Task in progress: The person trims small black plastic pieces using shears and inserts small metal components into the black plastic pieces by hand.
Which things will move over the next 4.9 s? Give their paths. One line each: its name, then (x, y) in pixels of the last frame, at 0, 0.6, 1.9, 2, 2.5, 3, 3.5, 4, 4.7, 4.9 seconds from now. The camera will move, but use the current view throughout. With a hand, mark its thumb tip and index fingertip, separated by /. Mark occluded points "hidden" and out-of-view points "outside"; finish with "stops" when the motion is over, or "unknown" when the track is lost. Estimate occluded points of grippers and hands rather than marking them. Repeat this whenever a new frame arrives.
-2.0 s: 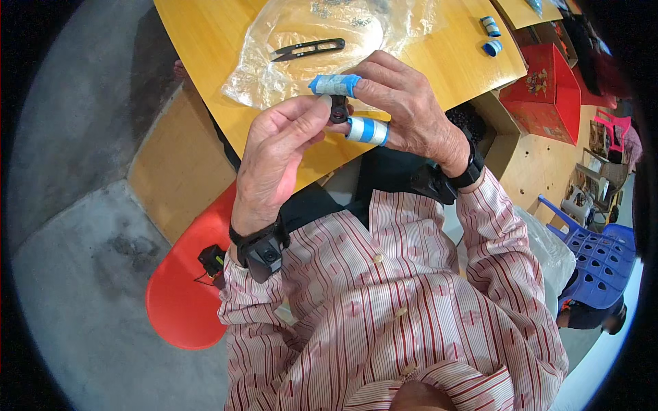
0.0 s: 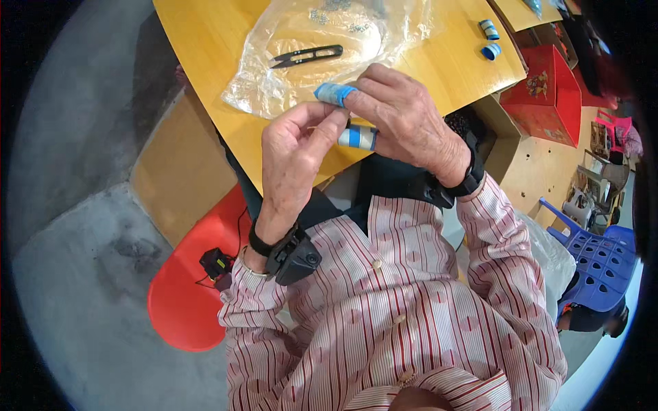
small black plastic cord lock: (347, 120) (348, 117) (339, 130) (337, 132) (330, 139) (337, 132) hidden hidden hidden hidden
left hand: (338, 110)/(343, 107) (329, 125)/(341, 112) (350, 157)/(335, 100) (348, 158)/(334, 100) (341, 160)/(326, 112) (348, 159)/(336, 106) (306, 155)/(307, 122) (255, 111)/(251, 97) (237, 5)/(233, 1) outside
right hand: (353, 120)/(347, 99) (348, 134)/(345, 101) (334, 156)/(342, 119) (333, 155)/(342, 122) (333, 152)/(335, 130) (337, 152)/(341, 123) (469, 113)/(472, 102) (503, 125)/(507, 115) (452, 81)/(457, 73) (451, 87)/(455, 79)

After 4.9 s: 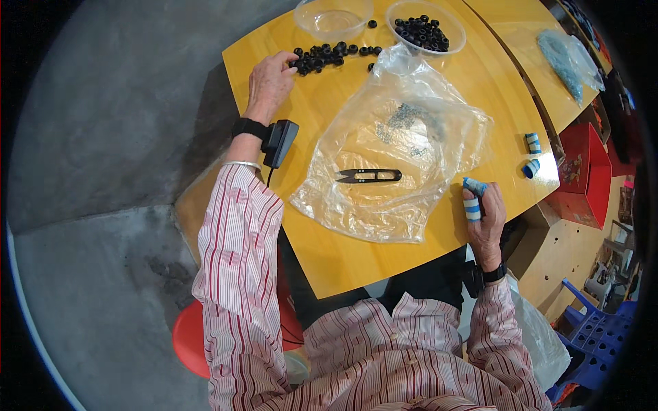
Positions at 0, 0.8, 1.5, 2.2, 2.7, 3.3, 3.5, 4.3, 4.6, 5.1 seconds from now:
small black plastic cap piece: (293, 64) (289, 92) (362, 203) (355, 209) (361, 235) (367, 235) (366, 236) (360, 218) (358, 213) (365, 207)
left hand: (292, 70)/(292, 60) (295, 97)/(288, 89) (362, 212)/(358, 195) (357, 217)/(353, 200) (365, 245)/(357, 218) (372, 243)/(364, 221) (372, 244)/(364, 222) (363, 236)/(361, 217) (359, 216)/(358, 205) (365, 214)/(364, 203)
right hand: (465, 193)/(470, 185) (465, 186)/(467, 177) (433, 151)/(421, 138) (424, 166)/(421, 158) (389, 228)/(386, 213) (387, 245)/(380, 230) (388, 241)/(381, 231) (380, 258)/(362, 242) (386, 229)/(364, 214) (326, 82)/(309, 71)

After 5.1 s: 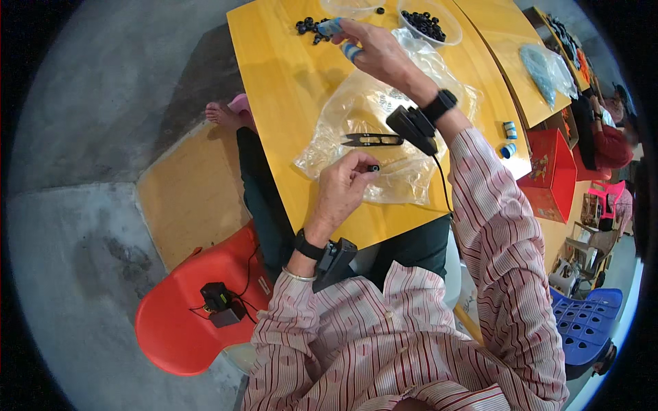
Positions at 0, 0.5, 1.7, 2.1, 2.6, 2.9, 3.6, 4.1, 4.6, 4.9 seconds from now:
small black plastic cap piece: (373, 167) (378, 174) hidden hidden (381, 240) (387, 243) (426, 271) (424, 271) (422, 281) (424, 292)
left hand: (371, 175)/(370, 164) (376, 180)/(375, 168) (355, 201)/(344, 188) (372, 231)/(362, 213) (384, 247)/(376, 233) (391, 252)/(383, 235) (426, 278)/(427, 262) (422, 278)/(425, 264) (419, 284)/(424, 275) (419, 293)/(429, 289)
right hand: (349, 46)/(334, 33) (334, 44)/(310, 34) (377, 236)/(381, 230) (392, 270)/(398, 263) (396, 268)/(402, 234) (419, 263)/(424, 227) (445, 280)/(457, 251) (439, 282)/(451, 254) (435, 285)/(445, 258) (428, 294)/(442, 250)

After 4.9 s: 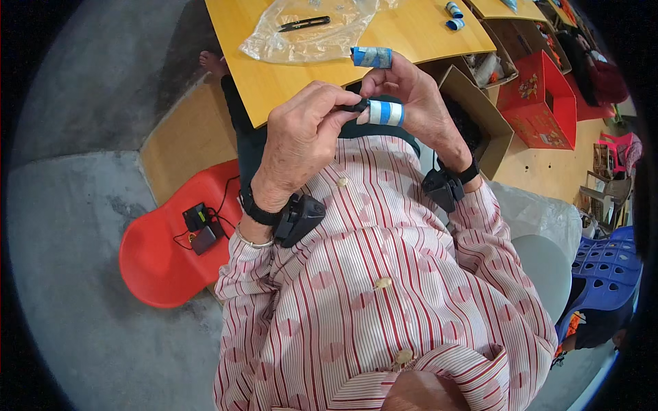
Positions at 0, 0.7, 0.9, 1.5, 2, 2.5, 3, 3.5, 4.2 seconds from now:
small black plastic cap piece: (350, 107) (347, 93) (338, 88) hidden hidden hidden hidden hidden hidden
round black plastic piece with hole: (362, 105) (353, 96) (341, 102) (354, 103) (358, 103) (354, 116) (355, 114) (354, 114) hidden
left hand: (347, 113)/(351, 98) (343, 101)/(344, 92) (334, 95)/(341, 89) (349, 96)/(357, 98) (334, 95)/(349, 108) (345, 115)/(352, 115) (347, 114)/(350, 117) (343, 115)/(349, 116) (348, 115)/(349, 110)
right hand: (359, 115)/(357, 61) (352, 108)/(360, 74) (355, 111)/(359, 80) (357, 108)/(360, 88) (356, 116)/(364, 91) (356, 121)/(353, 94) (355, 116)/(351, 91) (353, 119)/(353, 98) (354, 112)/(356, 98)

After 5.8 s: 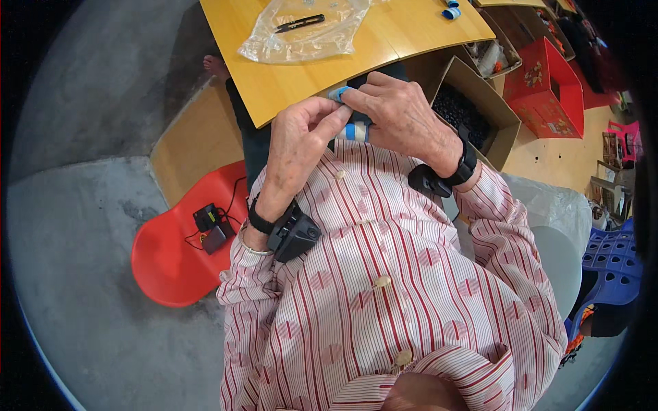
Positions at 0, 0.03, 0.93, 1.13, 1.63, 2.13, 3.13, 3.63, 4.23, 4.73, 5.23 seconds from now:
left hand: (342, 111)/(346, 115) (342, 112)/(345, 115) (340, 111)/(346, 117) (341, 112)/(348, 120) (340, 114)/(346, 124) (338, 113)/(341, 122) (339, 110)/(345, 111) (339, 109)/(346, 108) (338, 112)/(341, 116) (361, 160)/(352, 91) (357, 157)/(352, 93)
right hand: (353, 124)/(350, 105) (352, 124)/(349, 105) (351, 126)/(351, 102) (351, 127)/(352, 105) (347, 127)/(352, 108) (351, 127)/(354, 106) (354, 119)/(349, 96) (358, 114)/(350, 92) (347, 127)/(353, 105) (338, 142)/(352, 114) (337, 148)/(347, 109)

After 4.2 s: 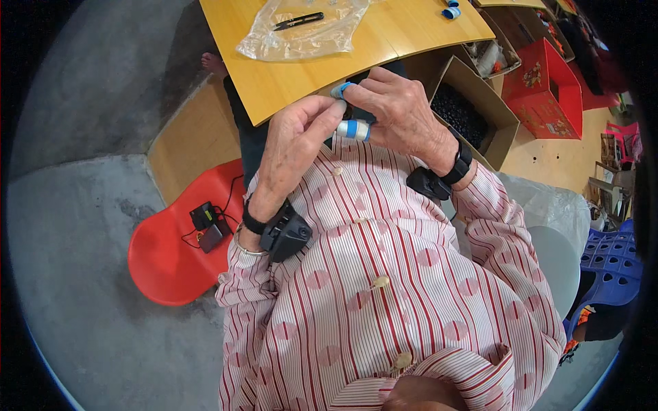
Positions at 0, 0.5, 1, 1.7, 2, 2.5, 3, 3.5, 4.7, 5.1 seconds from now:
round black plastic piece with hole: (347, 113) (347, 121) (345, 123) (341, 127) (341, 128) (339, 128) (338, 126) (341, 123) (345, 121) hidden
left hand: (336, 110)/(339, 114) (358, 158)/(351, 88) (355, 155)/(351, 91) (351, 159)/(342, 96) (349, 160)/(345, 96) (356, 161)/(347, 95) (359, 155)/(350, 97) (327, 123)/(329, 116) (336, 119)/(338, 125) (341, 123)/(347, 120)
right hand: (345, 124)/(352, 103) (336, 140)/(350, 112) (334, 146)/(345, 106) (337, 144)/(347, 112) (338, 144)/(349, 112) (341, 139)/(342, 109) (339, 140)/(345, 112) (349, 126)/(344, 103) stops

